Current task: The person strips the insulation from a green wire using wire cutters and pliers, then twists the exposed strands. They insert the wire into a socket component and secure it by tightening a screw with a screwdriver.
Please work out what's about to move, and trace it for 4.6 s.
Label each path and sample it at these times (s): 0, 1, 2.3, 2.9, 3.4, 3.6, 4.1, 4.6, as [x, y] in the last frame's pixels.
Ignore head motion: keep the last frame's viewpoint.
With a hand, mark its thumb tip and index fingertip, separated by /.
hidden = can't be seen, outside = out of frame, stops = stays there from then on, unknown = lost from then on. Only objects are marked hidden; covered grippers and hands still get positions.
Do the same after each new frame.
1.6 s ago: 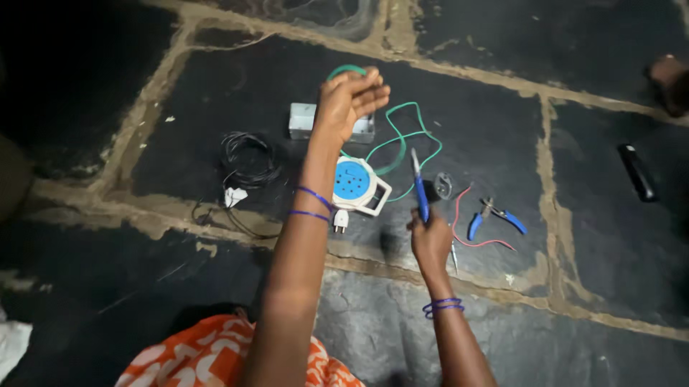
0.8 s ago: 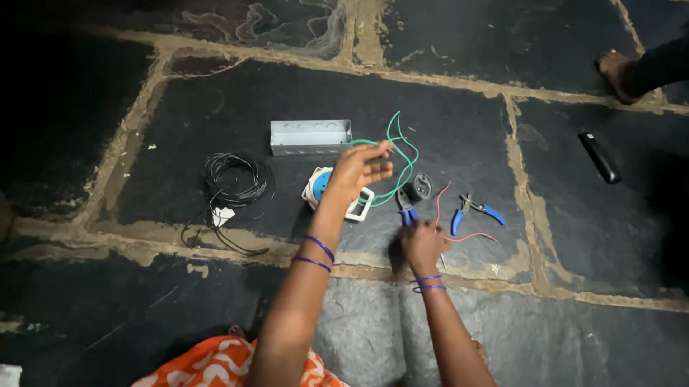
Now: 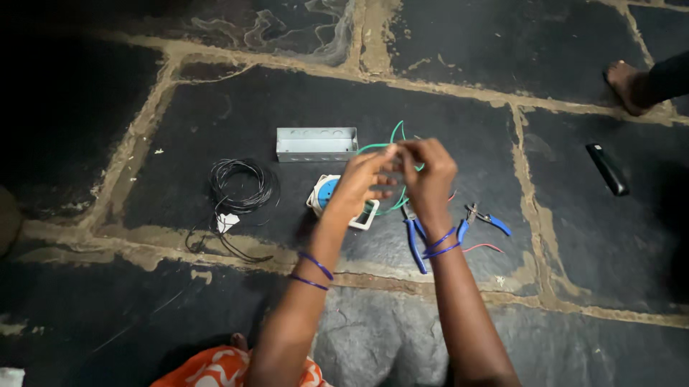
green wire: [385, 145] [403, 183] [389, 145] [445, 132] [465, 116] [467, 122] [485, 147] [440, 123]
round grey socket holder: [425, 202] [425, 202] [425, 202] [425, 202] [425, 202] [425, 202] [431, 193] [386, 168]
left hand: [389, 150]/[397, 159] [395, 149]/[403, 153] [403, 163]/[400, 160] [269, 163]/[269, 167] [397, 194]/[396, 192] [424, 211]/[435, 194] [435, 215]/[428, 181] [400, 189]/[377, 148]
right hand: [402, 148]/[402, 143] [398, 136]/[397, 134] [413, 132]/[401, 127] [578, 119]/[564, 118] [637, 129]/[623, 126] [641, 129]/[629, 126] [570, 147]/[574, 140] [448, 152]/[450, 142]

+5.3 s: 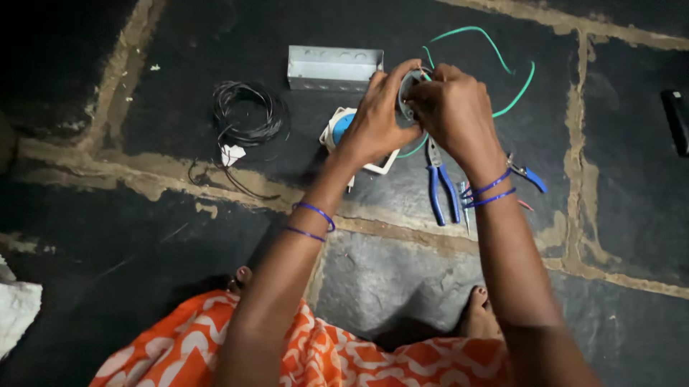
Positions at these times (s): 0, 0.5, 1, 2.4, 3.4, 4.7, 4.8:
green wire: [495, 48] [488, 41] [503, 66] [490, 39] [495, 46] [467, 45] [467, 47]
round grey socket holder: [410, 97] [406, 91] [368, 78] [454, 39] [480, 47] [493, 28] [491, 25]
left hand: [418, 127]/[415, 62] [411, 122]/[404, 67] [381, 111]/[360, 68] [459, 116]/[431, 43] [475, 137]/[458, 76] [483, 126]/[474, 83] [483, 127]/[471, 79]
right hand: [412, 102]/[413, 92] [418, 96]/[424, 91] [405, 123]/[409, 123] [481, 98]/[487, 83] [494, 112]/[501, 91] [499, 112]/[505, 93] [493, 111]/[496, 90]

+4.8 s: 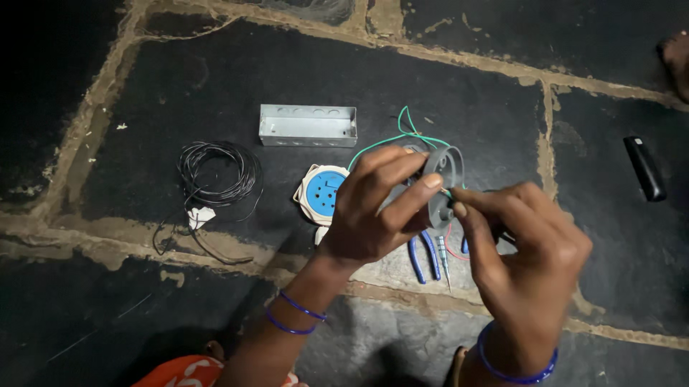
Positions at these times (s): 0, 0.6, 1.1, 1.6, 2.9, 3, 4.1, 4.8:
green wire: [428, 140] [447, 142] [434, 158] [434, 186] [414, 196] [414, 195] [414, 196] [385, 211]
round grey socket holder: [439, 185] [396, 156] [385, 167] [380, 170] hidden hidden hidden [372, 150]
left hand: [451, 214]/[433, 181] [409, 183]/[408, 160] [420, 165]/[415, 158] [413, 164]/[407, 159] [382, 151]/[379, 148] [381, 154]/[380, 151] [388, 147]/[384, 148] [401, 153]/[399, 146]
right hand: [459, 201]/[460, 184] [480, 183]/[489, 174] [447, 151]/[447, 135] [429, 145]/[430, 135] [409, 152]/[411, 144] [404, 149]/[409, 149] [411, 154]/[413, 144] [412, 150]/[407, 139]

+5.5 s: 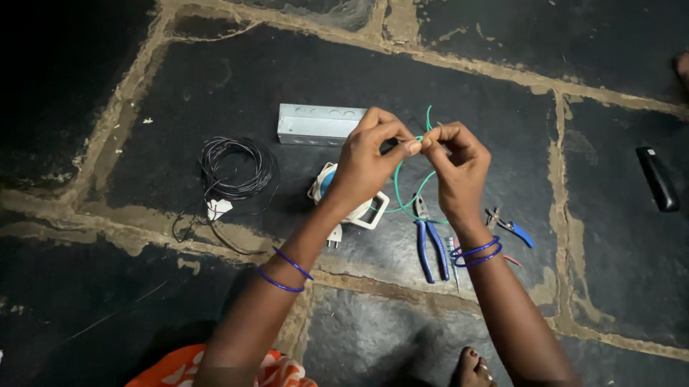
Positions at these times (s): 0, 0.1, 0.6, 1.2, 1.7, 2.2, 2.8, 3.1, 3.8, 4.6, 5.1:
green wire: [398, 191] [396, 195] [400, 194] [408, 200] [414, 192] [426, 184] [425, 185] [425, 187] [402, 173] [471, 113] [473, 143]
round grey socket holder: [388, 146] [390, 147] hidden hidden hidden hidden hidden hidden [383, 162] [415, 152] [434, 161]
left hand: [418, 146]/[410, 141] [414, 143]/[408, 143] [410, 143]/[404, 141] [406, 142]/[400, 143] [407, 141]/[401, 140] [407, 144]/[394, 139] [401, 144]/[395, 143] [405, 148]/[397, 146] [403, 136]/[405, 130] [407, 101]/[434, 104] [419, 110]/[454, 113]
right hand: [427, 140]/[428, 142] [428, 140]/[429, 141] [446, 132]/[435, 139] [418, 135]/[425, 142] [428, 129]/[432, 116] [434, 139]/[432, 129] [429, 142]/[428, 128] [424, 149]/[424, 137] [438, 129]/[436, 124] [448, 166]/[448, 152] [448, 178]/[454, 163]

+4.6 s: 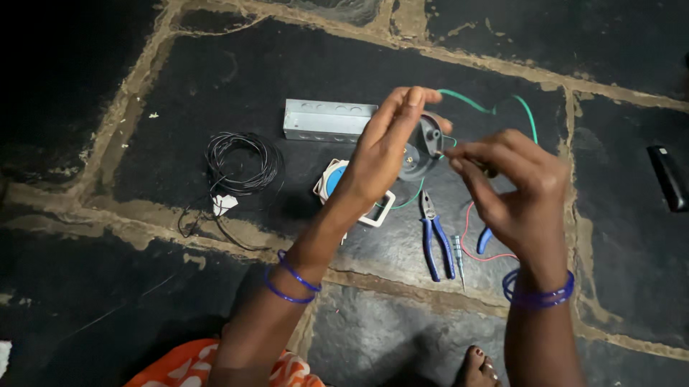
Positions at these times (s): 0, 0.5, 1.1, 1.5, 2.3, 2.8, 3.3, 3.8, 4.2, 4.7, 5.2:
green wire: [479, 108] [481, 138] [370, 157] [372, 156] [373, 159] [369, 158] [400, 152] [430, 146] [455, 141] [418, 193] [417, 195]
round grey socket holder: [421, 147] [441, 157] [448, 162] [451, 162] [454, 159] [450, 156] [446, 152] [445, 143] [440, 145] stops
left hand: [413, 96]/[441, 99] [426, 104]/[462, 107] [433, 114]/[469, 117] [438, 117]/[470, 120] [442, 122]/[465, 126] [438, 122]/[457, 127] [431, 119]/[456, 122] [432, 113]/[450, 120] [425, 111]/[448, 116] [420, 106]/[436, 115] [419, 105]/[443, 118]
right hand: [455, 161]/[455, 148] [455, 173]/[462, 158] [462, 171]/[469, 160] [462, 178]/[461, 164] [453, 176]/[460, 164] [451, 177]/[444, 161] [443, 178]/[435, 160] [437, 170]/[440, 158] [434, 170]/[433, 158] [420, 166]/[423, 152] [445, 163]/[443, 148]

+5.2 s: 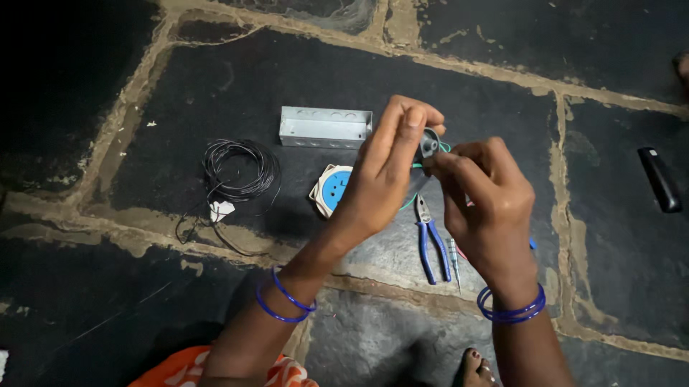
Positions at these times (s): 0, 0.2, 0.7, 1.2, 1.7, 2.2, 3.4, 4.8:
green wire: [411, 200] [412, 200] [411, 201] [421, 185] [417, 194] [409, 205] [393, 173] [383, 196]
round grey socket holder: [427, 151] [426, 150] [424, 149] [427, 137] [423, 127] [410, 131] [365, 122] [380, 146]
left hand: [412, 112]/[436, 125] [412, 110]/[435, 122] [412, 108]/[432, 123] [403, 109]/[409, 99] [404, 143]/[415, 103] [396, 149]/[402, 110] [357, 129]/[351, 108] [371, 145]/[367, 125]
right hand: [438, 169]/[436, 154] [441, 175]/[433, 160] [428, 171]/[419, 160] [435, 149]/[434, 145] [433, 146]/[429, 143] [417, 147]/[417, 141] [382, 307]/[384, 297] [391, 178]/[390, 178]

